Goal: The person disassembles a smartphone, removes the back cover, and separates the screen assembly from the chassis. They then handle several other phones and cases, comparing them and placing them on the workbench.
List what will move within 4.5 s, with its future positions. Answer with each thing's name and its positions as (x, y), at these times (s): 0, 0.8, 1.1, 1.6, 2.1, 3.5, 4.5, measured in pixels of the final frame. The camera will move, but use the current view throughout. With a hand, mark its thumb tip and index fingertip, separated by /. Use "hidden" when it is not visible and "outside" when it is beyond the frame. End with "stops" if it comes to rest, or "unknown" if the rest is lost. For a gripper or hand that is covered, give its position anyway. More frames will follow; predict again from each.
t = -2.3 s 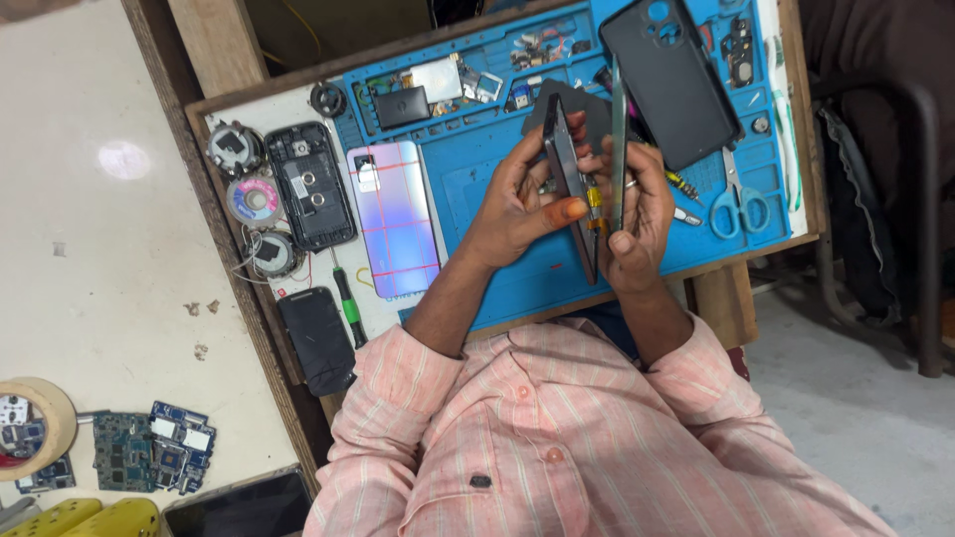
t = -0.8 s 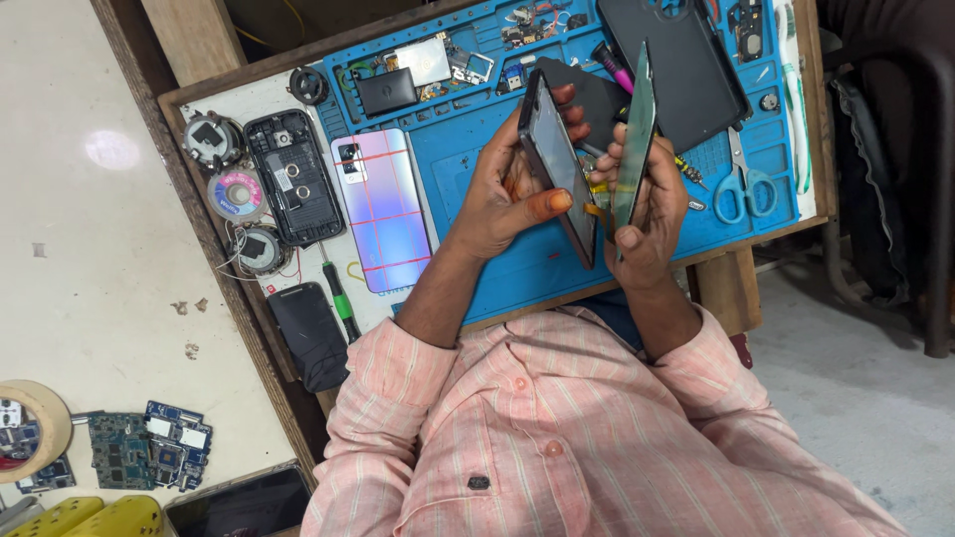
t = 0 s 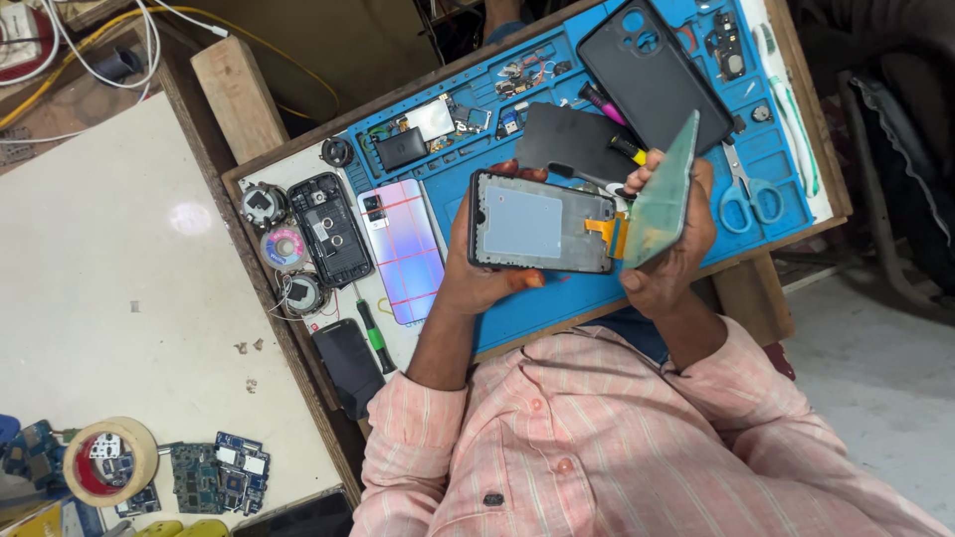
phone chassis with grey inner plate: (540, 224) (481, 239) (476, 240) (481, 236) (493, 236) (505, 208) (479, 186)
phone screen with green backing: (661, 194) (687, 212) (673, 215) (670, 220) (648, 206) (586, 218) (522, 203)
left hand: (541, 288)/(513, 165) (480, 301)/(438, 188) (470, 301)/(427, 190) (475, 295)/(442, 183) (497, 284)/(465, 185) (509, 227)/(436, 164) (525, 231)/(523, 212)
right hand: (624, 273)/(658, 160) (622, 280)/(653, 166) (614, 282)/(651, 162) (609, 286)/(648, 165) (601, 273)/(631, 160) (542, 274)/(588, 177) (511, 251)/(542, 172)

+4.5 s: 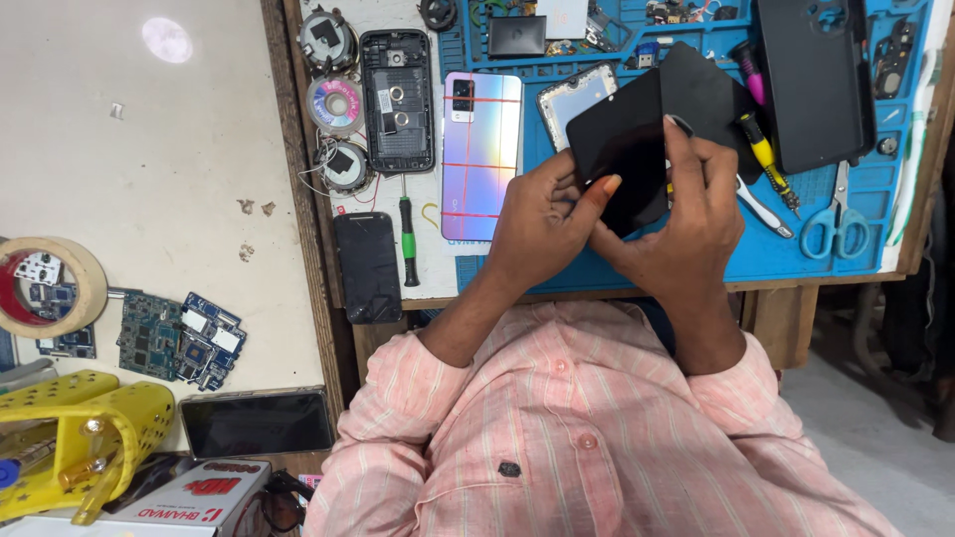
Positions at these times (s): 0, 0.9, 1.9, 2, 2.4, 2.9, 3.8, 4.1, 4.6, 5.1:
phone screen with green backing: (624, 152) (571, 160) (547, 165) (552, 166) (576, 166) (610, 159) (660, 180) (650, 200) (640, 204) (642, 186)
green circuit board with yellow patch: (667, 173) (667, 173) (804, 200) (871, 169) (868, 135) (860, 129) (875, 130) (875, 134) hidden hidden
black phone case: (816, 78) (816, 78) (816, 78) (816, 78) (816, 78) (816, 78) (816, 78) (816, 78) (818, 43) (806, 25)
left hand: (614, 184)/(615, 163) (556, 178)/(526, 119) (552, 180)/(483, 107) (564, 176)/(491, 106) (597, 169)/(500, 71) (637, 176)/(558, 50) (619, 238)/(660, 117) (612, 243)/(691, 143) (607, 234)/(733, 164) (644, 193)/(764, 137)
right hand: (587, 200)/(668, 125) (705, 201)/(736, 163) (745, 226)/(826, 195) (813, 198)/(892, 188) (829, 162)/(898, 157) (832, 172)/(895, 151) (863, 169)/(913, 152) (853, 173)/(903, 154) (795, 151)/(849, 112) (774, 84)/(853, 17)

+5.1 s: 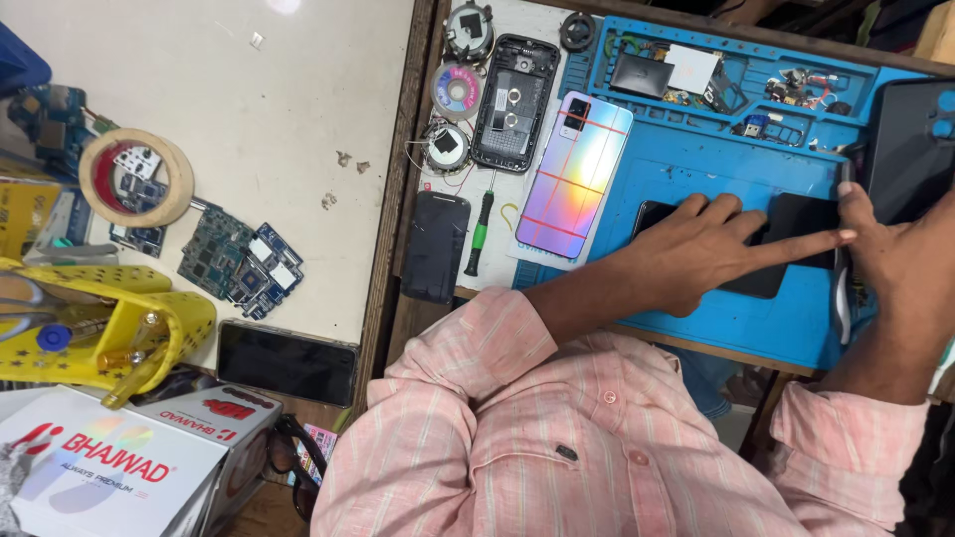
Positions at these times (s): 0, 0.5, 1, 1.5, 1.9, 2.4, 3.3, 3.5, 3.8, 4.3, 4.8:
phone screen with green backing: (710, 251) (691, 265) (689, 275) stops
black phone case: (913, 149) (912, 158) (928, 193) (833, 182) (772, 188) (816, 160) (828, 146) (831, 145) (834, 148) (863, 144) (863, 144)
red rubber band: hidden hidden hidden (890, 161) (890, 161) (890, 161) (888, 167) (888, 168) (887, 169) (876, 180) (823, 207)
left hand: (702, 258)/(841, 239) (702, 314)/(791, 258) (749, 242)/(777, 206) (722, 226)/(803, 139) (670, 222)/(727, 179) (703, 202)/(735, 175) (715, 209)/(742, 165) (720, 214)/(747, 168) (717, 226)/(740, 173) (780, 239)/(801, 178) (806, 222)/(821, 192)
right hand: (855, 193)/(949, 153) (847, 215)/(942, 170) (817, 270)/(923, 244) (724, 256)/(803, 210) (836, 267)/(910, 241) (919, 226)/(924, 198) (892, 190)/(915, 173) (884, 193)/(898, 185) (887, 181)/(887, 166) (884, 191)/(892, 186) (826, 215)/(829, 214)

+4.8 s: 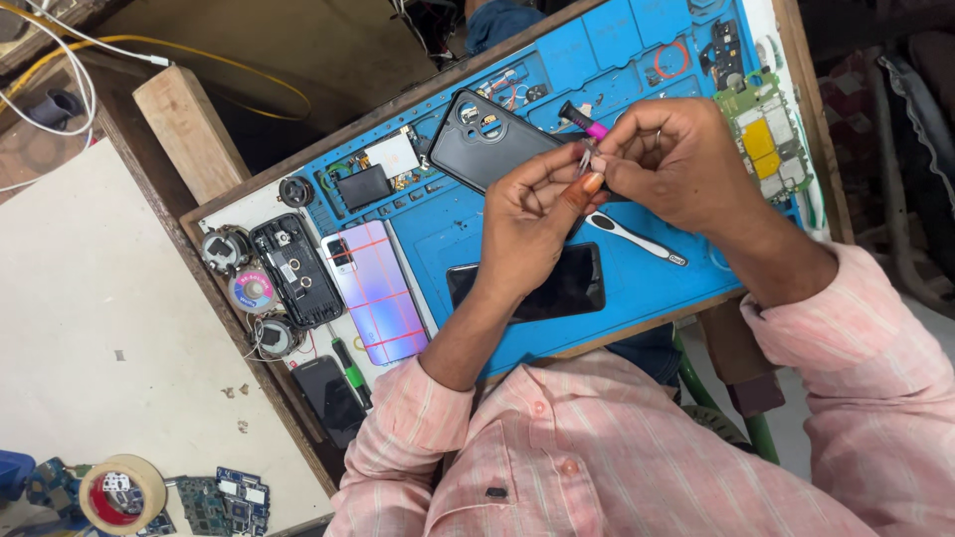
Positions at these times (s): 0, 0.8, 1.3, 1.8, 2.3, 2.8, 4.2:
red rubber band: (592, 161) (617, 145) (667, 126) (645, 148) (630, 163) (615, 177) (621, 173)
small white plastic piece: (585, 158) (561, 152) hidden hidden hidden hidden hidden
small thin grey strip: (623, 95) (625, 111) (663, 98) hidden hidden hidden hidden
left hand: (590, 182)/(588, 144) (553, 161)/(574, 123) (601, 103)/(603, 84) (640, 152)/(633, 130) (536, 139)/(533, 143) (599, 194)/(611, 164) (612, 176)/(612, 157)
right hand: (601, 165)/(603, 162) (627, 131)/(632, 129) (669, 121)/(671, 107) (656, 156)/(660, 147) (655, 168)/(658, 162) (635, 189)/(640, 186) (637, 171)/(644, 167)

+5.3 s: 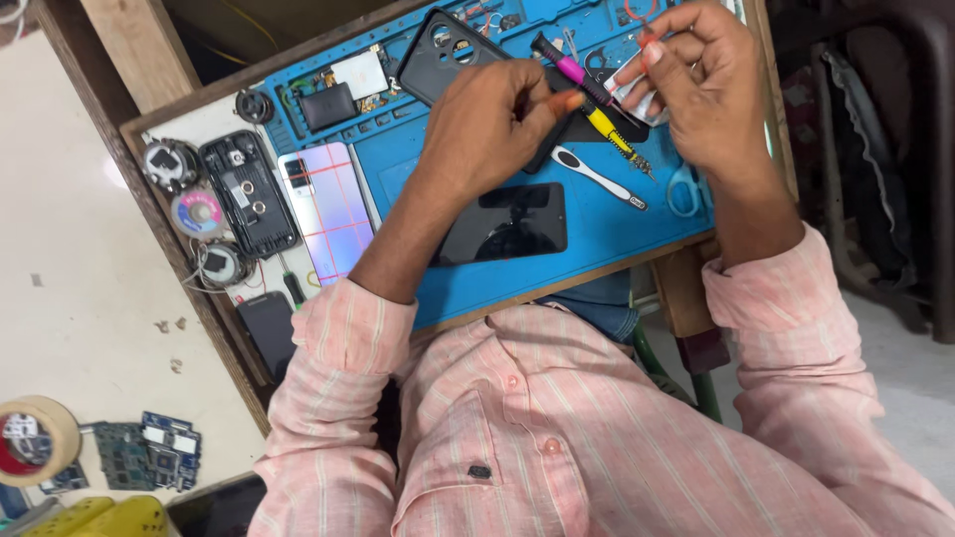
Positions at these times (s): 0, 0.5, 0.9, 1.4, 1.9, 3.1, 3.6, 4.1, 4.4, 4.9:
left hand: (565, 110)/(522, 125) (491, 281)/(492, 188) (490, 264)/(486, 180) (495, 259)/(492, 178) (508, 252)/(502, 169) (540, 242)/(522, 155) (542, 240)/(524, 155) (548, 242)/(527, 160) (548, 247)/(527, 167) (548, 251)/(526, 168)
right hand: (650, 44)/(646, 36) (651, 52)/(652, 39) (599, 150)/(600, 138) (572, 144)/(574, 128) (575, 137)/(581, 125) (562, 144)/(569, 137) (559, 139)/(567, 132) (565, 148)/(571, 141) (564, 155)/(570, 148) (561, 144)/(565, 137)

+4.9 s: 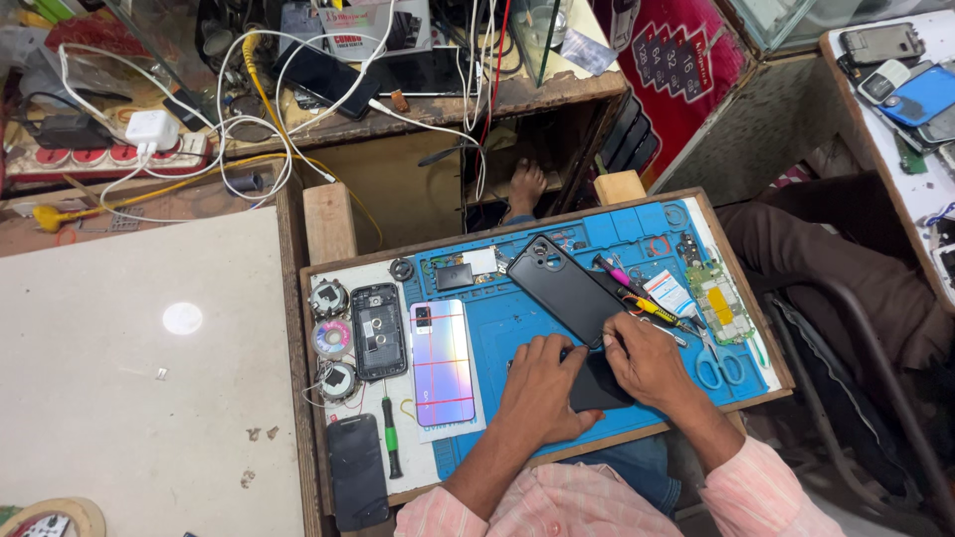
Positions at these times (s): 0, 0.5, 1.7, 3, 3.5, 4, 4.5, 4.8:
phone in maroon bear-print case: hidden hidden (655, 28) (444, 311) (501, 386) (501, 395) (436, 356) (410, 361)
left hand: (598, 422)/(582, 349) (596, 418)/(579, 348) (567, 385)/(550, 328) (381, 343)/(451, 270) (409, 380)/(517, 352) (434, 407)/(524, 368) (452, 391)/(398, 325) (465, 373)/(368, 338)
right hand: (608, 336)/(611, 331) (629, 335)/(634, 331) (693, 6)/outside (516, 347)/(505, 323) (541, 314)/(513, 311) (534, 296)/(506, 309) (499, 425)/(481, 382) (496, 410)/(469, 375)

